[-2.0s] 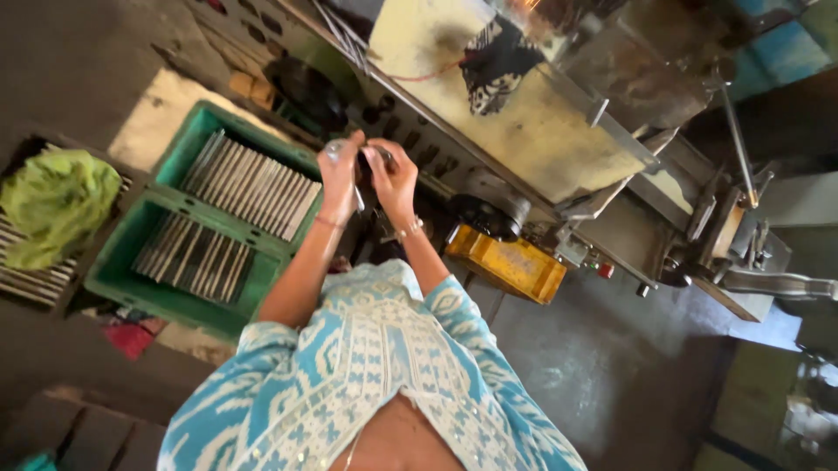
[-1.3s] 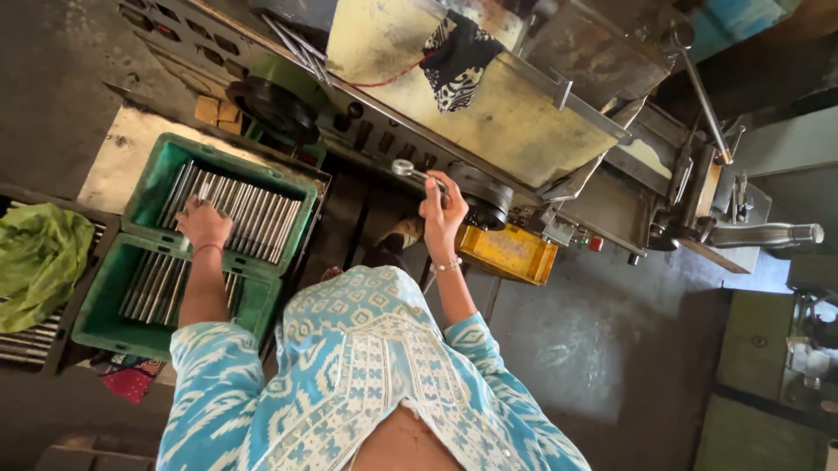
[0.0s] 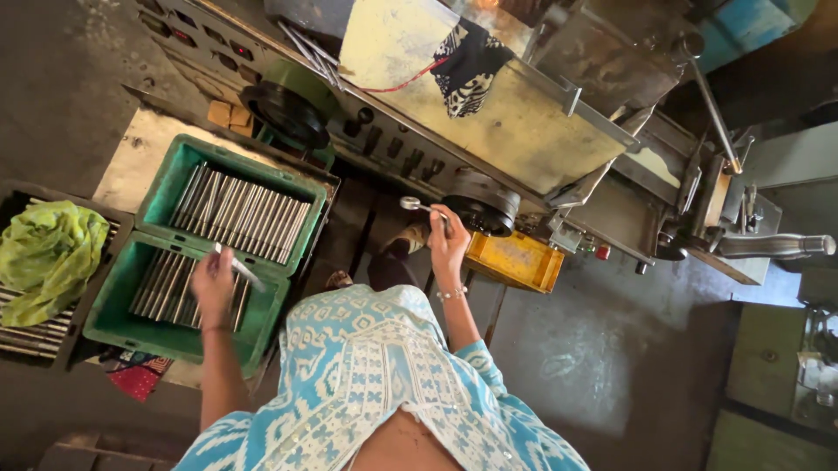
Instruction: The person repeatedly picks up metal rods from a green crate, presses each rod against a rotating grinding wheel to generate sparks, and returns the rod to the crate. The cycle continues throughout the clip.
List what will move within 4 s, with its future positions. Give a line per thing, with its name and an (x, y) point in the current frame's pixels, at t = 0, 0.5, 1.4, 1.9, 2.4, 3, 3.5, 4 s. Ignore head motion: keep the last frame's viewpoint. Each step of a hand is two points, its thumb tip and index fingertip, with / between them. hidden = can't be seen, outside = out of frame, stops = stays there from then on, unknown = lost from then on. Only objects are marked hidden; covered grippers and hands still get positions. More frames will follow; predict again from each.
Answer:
steel rod: (238, 267) (377, 211) (394, 210) (383, 216) (411, 206) (426, 190) (476, 136) outside
ring-shaped metal driving clamp: (418, 205) (400, 170) (411, 205) (415, 180) (428, 196) (461, 161) (516, 110) outside
left hand: (230, 245)/(228, 246) (391, 179)/(394, 158) (420, 217)/(414, 197) (430, 185)/(419, 187) (452, 202)/(439, 197) (478, 171)/(466, 170) (544, 118)/(528, 119) outside
right hand: (433, 213)/(432, 207) (421, 182)/(419, 175) (441, 190)/(426, 212) (432, 200)/(446, 198) (451, 221)/(457, 209) (474, 222)/(469, 220) (528, 170)/(523, 174) (733, 123)/(729, 143)

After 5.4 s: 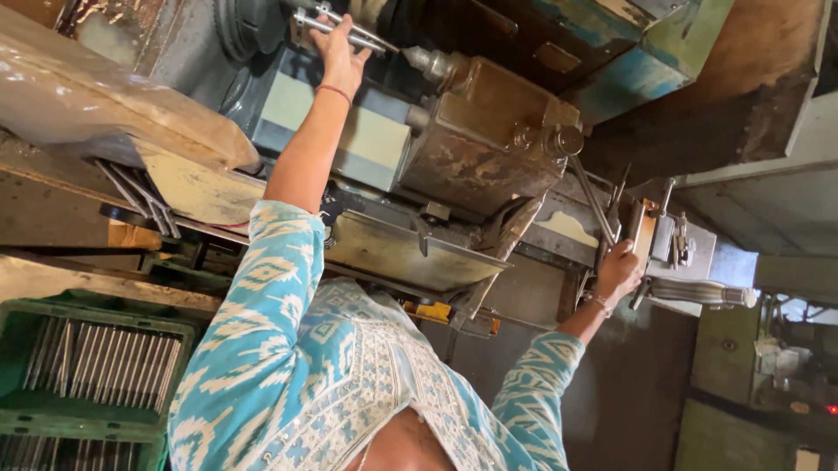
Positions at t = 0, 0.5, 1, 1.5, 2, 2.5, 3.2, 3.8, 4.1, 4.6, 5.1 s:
steel rod: (356, 31) (362, 29) (378, 40) hidden hidden hidden hidden hidden hidden hidden hidden
steel rod: (340, 34) (340, 32) (363, 40) (206, 202) (126, 311) (93, 383) (80, 395) (50, 369) (41, 367) stops
steel rod: hidden hidden hidden hidden hidden hidden hidden hidden hidden (149, 425) (100, 424)
ring-shaped metal driving clamp: (300, 18) (299, 18) (256, 104) (209, 196) (128, 308) (99, 376) (48, 380) (191, 313) (269, 326) (281, 334) (259, 342)
left hand: outside outside outside (242, 193)/(233, 212) (152, 281)/(152, 303) (108, 343)/(104, 365) (69, 341)/(82, 357) (90, 352)/(67, 337) (86, 424)/(87, 424) (154, 423)/(149, 427) (84, 390)/(92, 390)
right hand: (631, 234)/(619, 253) (622, 244)/(623, 244) (495, 328)/(488, 329) (481, 319)/(470, 321) (184, 297)/(186, 308) (124, 329)/(126, 338) (85, 357)/(84, 343) (236, 309)/(233, 297) (299, 325)/(297, 316) (308, 337)/(307, 327) (282, 342)/(285, 329)

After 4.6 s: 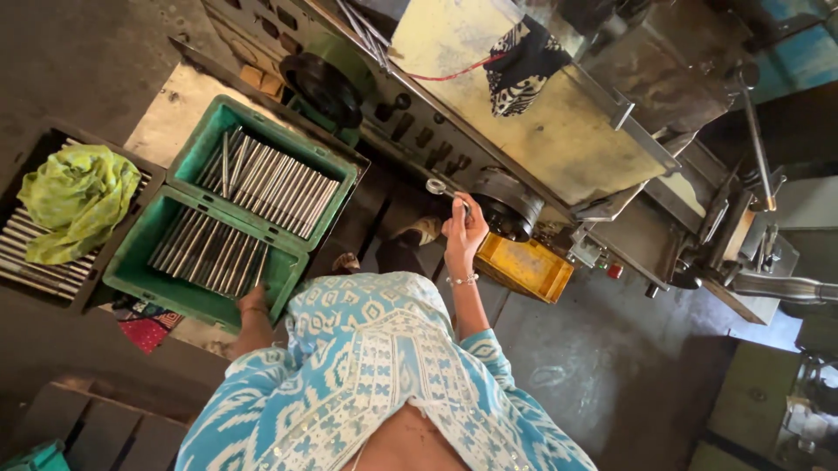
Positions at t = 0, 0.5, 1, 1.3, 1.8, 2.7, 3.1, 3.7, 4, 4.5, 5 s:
steel rod: (261, 268) (255, 231) (381, 199) (393, 196) (376, 215) (402, 204) (418, 211) (390, 194) (367, 147) (560, 29) outside
ring-shaped metal driving clamp: (441, 188) (426, 185) (402, 157) (405, 191) (416, 181) (444, 176) (449, 180) (431, 159) (374, 131) outside hidden
left hand: (268, 266)/(258, 272) (257, 193)/(255, 201) (400, 166)/(400, 150) (415, 205)/(410, 175) (434, 182)/(421, 185) (461, 187)/(452, 184) (474, 188)/(460, 184) (436, 163)/(429, 167) (391, 142)/(378, 127) outside outside
right hand: (459, 201)/(455, 196) (440, 195)/(440, 189) (423, 172)/(420, 164) (434, 177)/(426, 196) (429, 198)/(444, 195) (451, 220)/(448, 219) (470, 221)/(471, 230) (451, 192)/(458, 207) (544, 165)/(547, 185) (759, 166)/(758, 185) (768, 182)/(749, 200)

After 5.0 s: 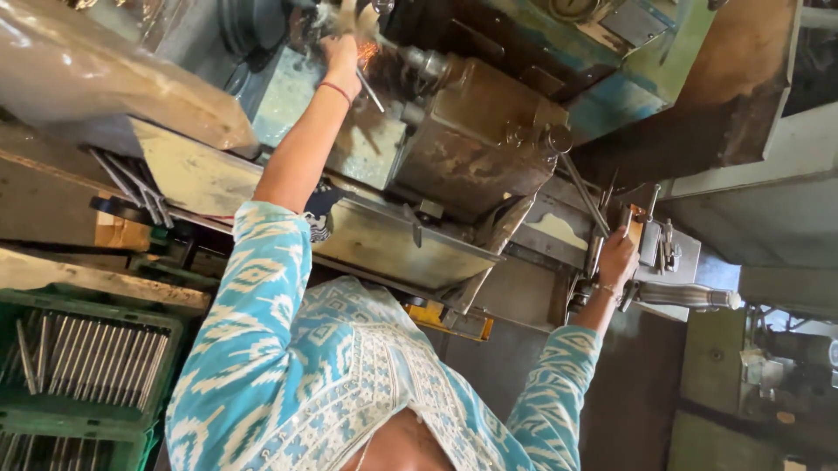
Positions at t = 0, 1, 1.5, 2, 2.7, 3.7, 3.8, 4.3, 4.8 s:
steel rod: hidden hidden hidden (355, 44) (374, 47) (340, 31) (336, 41) (338, 96) (171, 246)
steel rod: (365, 84) (360, 85) (361, 87) (368, 76) (386, 49) (359, 28) (361, 29) (361, 29) hidden
ring-shaped metal driving clamp: hidden hidden hidden (324, 17) (340, 10) (302, 14) (301, 17) (346, 71) (173, 237)
ring-shaped metal driving clamp: hidden hidden hidden hidden (360, 15) (323, 8) (322, 8) (322, 8) hidden
small metal gauge: (418, 232) (418, 232) (418, 232) (418, 232) (418, 232) (418, 232) (418, 232) (418, 232) (427, 216)
left hand: (354, 10)/(340, 8) (353, 17)/(348, 22) (356, 25)/(351, 21) (366, 21)/(358, 14) (385, 33)/(366, 3) (353, 16)/outside (343, 4)/outside (363, 93)/(359, 99) (191, 230)/(188, 248)
right hand: (625, 217)/(617, 233) (632, 222)/(610, 244) (632, 221)/(613, 242) (624, 230)/(607, 250) (635, 224)/(617, 244) (635, 240)/(619, 251) (630, 273)/(604, 275) (474, 328)/(462, 329) (436, 193)/(452, 203)

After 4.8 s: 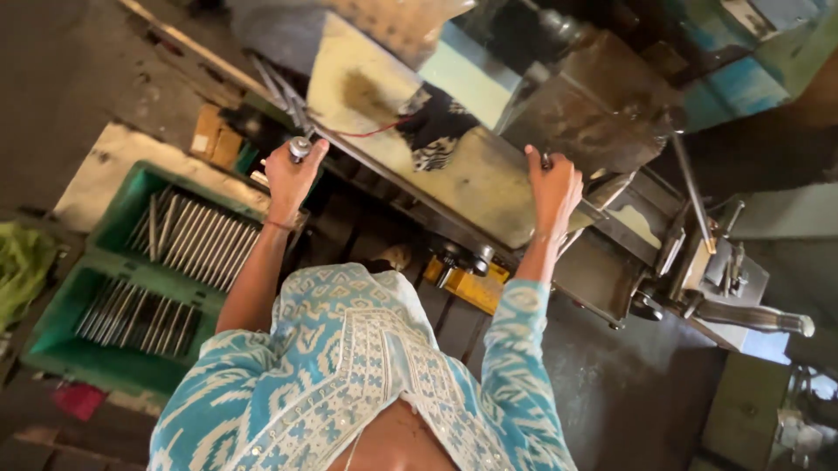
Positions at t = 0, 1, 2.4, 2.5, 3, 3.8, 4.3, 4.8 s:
steel rod: (297, 153) (250, 208) (238, 217) (237, 218) (264, 215) (251, 238) (251, 246) (208, 242)
ring-shaped metal driving clamp: (301, 145) (220, 213) (190, 197) (209, 187) (268, 211) (259, 233) (229, 228) (314, 199)
small metal gauge: (546, 160) (262, 229) (525, 161) (544, 151) (517, 169) stops
left hand: (318, 142)/(308, 159) (202, 188)/(200, 180) (216, 185)/(218, 196) (240, 180)/(240, 187) (283, 193)/(274, 214) (273, 219)/(250, 238) (242, 208)/(252, 216) (229, 240)/(222, 231)
right hand: (538, 155)/(550, 168) (278, 217)/(283, 212) (519, 139)/(528, 143) (535, 128)/(547, 136) (314, 205)/(311, 217) (296, 213)/(287, 220) (250, 229)/(254, 220) (340, 212)/(341, 202)

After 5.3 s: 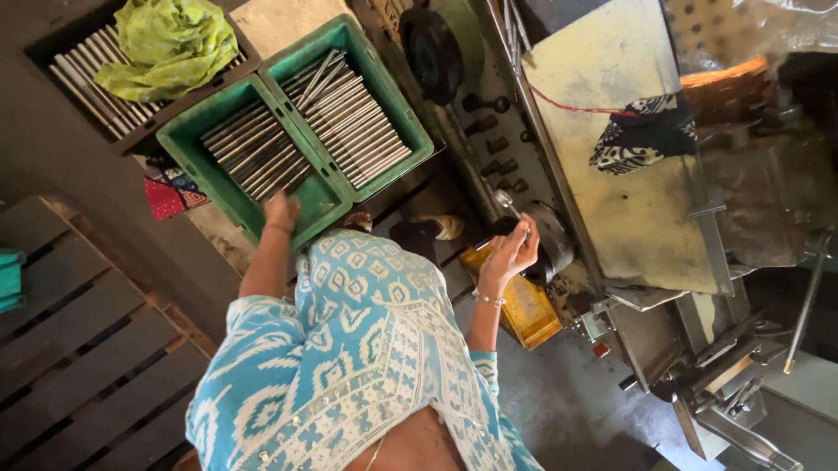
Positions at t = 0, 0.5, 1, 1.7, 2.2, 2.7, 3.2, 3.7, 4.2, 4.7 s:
steel rod: hidden (288, 196) (311, 162) (447, 191) (485, 175) (458, 177) (514, 187) (535, 205) (618, 208) (689, 213)
ring-shaped metal driving clamp: (508, 203) (501, 210) (478, 192) (489, 156) (498, 170) (504, 152) (531, 187) (575, 194) (669, 201) (727, 211)
left hand: (281, 166)/(276, 168) (301, 198)/(287, 200) (333, 165)/(319, 161) (485, 169)/(494, 149) (504, 190)/(506, 164) (521, 168)/(508, 162) (547, 205)/(539, 191) (594, 218)/(584, 205) (681, 218)/(670, 211) (756, 228)/(738, 221)
right hand: (525, 222)/(521, 214) (516, 227)/(514, 219) (494, 209)/(493, 201) (501, 185)/(506, 177) (518, 199)/(510, 192) (530, 190)/(514, 197) (535, 221)/(545, 217) (575, 229)/(581, 224) (637, 263)/(633, 254) (695, 257)/(693, 263)

